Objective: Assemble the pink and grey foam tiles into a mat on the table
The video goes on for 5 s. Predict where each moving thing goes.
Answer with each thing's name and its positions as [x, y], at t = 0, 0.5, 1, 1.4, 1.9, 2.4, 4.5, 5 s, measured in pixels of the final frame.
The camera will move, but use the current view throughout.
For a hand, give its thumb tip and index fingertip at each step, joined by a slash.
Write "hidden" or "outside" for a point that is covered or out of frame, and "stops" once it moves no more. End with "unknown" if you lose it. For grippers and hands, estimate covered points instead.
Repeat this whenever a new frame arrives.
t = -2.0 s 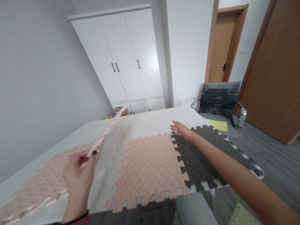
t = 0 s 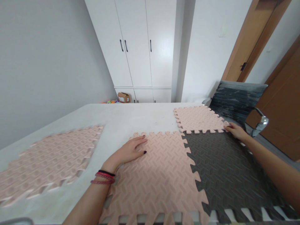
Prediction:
pink foam puzzle tile: [55, 158] [55, 158] [55, 158] [55, 158] [55, 158] [55, 158] hidden [124, 106]
right hand: [225, 127]/[225, 127] [223, 127]/[224, 123] [214, 136]/[212, 135] [204, 136]/[204, 136] [191, 136]/[191, 131] [187, 141]/[187, 132] [221, 132]/[223, 131] [223, 131]/[222, 131]

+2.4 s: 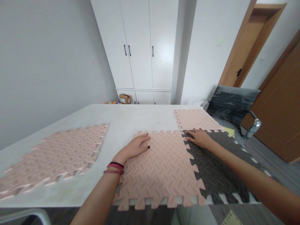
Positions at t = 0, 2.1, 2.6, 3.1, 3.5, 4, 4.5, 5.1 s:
pink foam puzzle tile: [63, 154] hidden [129, 106] [161, 119] stops
right hand: [186, 138]/[186, 131] [216, 131]/[218, 130] [218, 130]/[217, 130] [214, 130]/[216, 130] [216, 129]/[215, 130] [216, 129]/[215, 129] [216, 129]/[215, 130] [164, 134]/[161, 132]

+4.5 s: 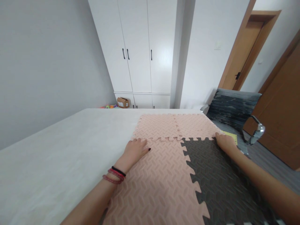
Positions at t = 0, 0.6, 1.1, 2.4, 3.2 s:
right hand: [219, 137]/[218, 138] [161, 144]/[159, 141] [160, 143]/[160, 140] [178, 129]/[179, 129] [176, 121]/[174, 121]

